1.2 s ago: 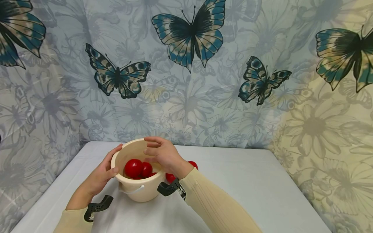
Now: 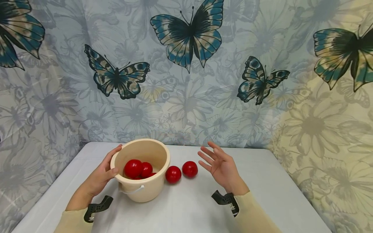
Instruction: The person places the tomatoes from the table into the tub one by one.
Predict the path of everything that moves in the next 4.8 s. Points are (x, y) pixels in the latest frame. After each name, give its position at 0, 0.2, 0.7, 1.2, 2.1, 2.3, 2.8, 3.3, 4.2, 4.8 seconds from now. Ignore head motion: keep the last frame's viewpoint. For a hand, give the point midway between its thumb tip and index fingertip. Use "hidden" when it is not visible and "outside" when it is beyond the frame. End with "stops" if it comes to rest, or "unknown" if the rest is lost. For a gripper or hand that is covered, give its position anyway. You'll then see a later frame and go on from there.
red tomato: (190, 170) (190, 170) (190, 170) (190, 170) (190, 170) (190, 170) (189, 169) (190, 169) (194, 167) (195, 156)
right hand: (216, 145) (220, 153) (215, 169) (212, 169) (201, 165) (198, 164) (192, 165) (191, 167) (199, 163) (197, 153)

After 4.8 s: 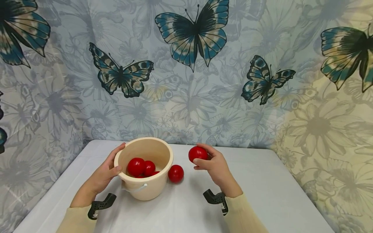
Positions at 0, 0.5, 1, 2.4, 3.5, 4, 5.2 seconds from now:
red tomato: (198, 155) (176, 146) (162, 139) (158, 165) stops
right hand: (200, 152) (176, 143) (160, 137) (171, 142) (206, 174) (206, 179) (189, 169)

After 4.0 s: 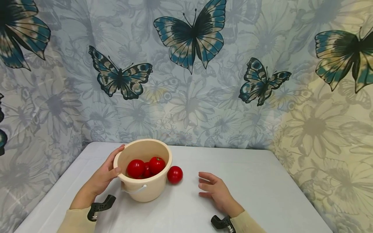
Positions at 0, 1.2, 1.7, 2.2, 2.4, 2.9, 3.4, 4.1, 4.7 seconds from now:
red tomato: (175, 175) (175, 175) (175, 174) (175, 175) (175, 175) (183, 169) (187, 154) (162, 149) (152, 152)
right hand: (205, 180) (188, 169) (181, 168) (177, 172) (178, 172) (189, 163) (195, 148) (166, 143) (154, 147)

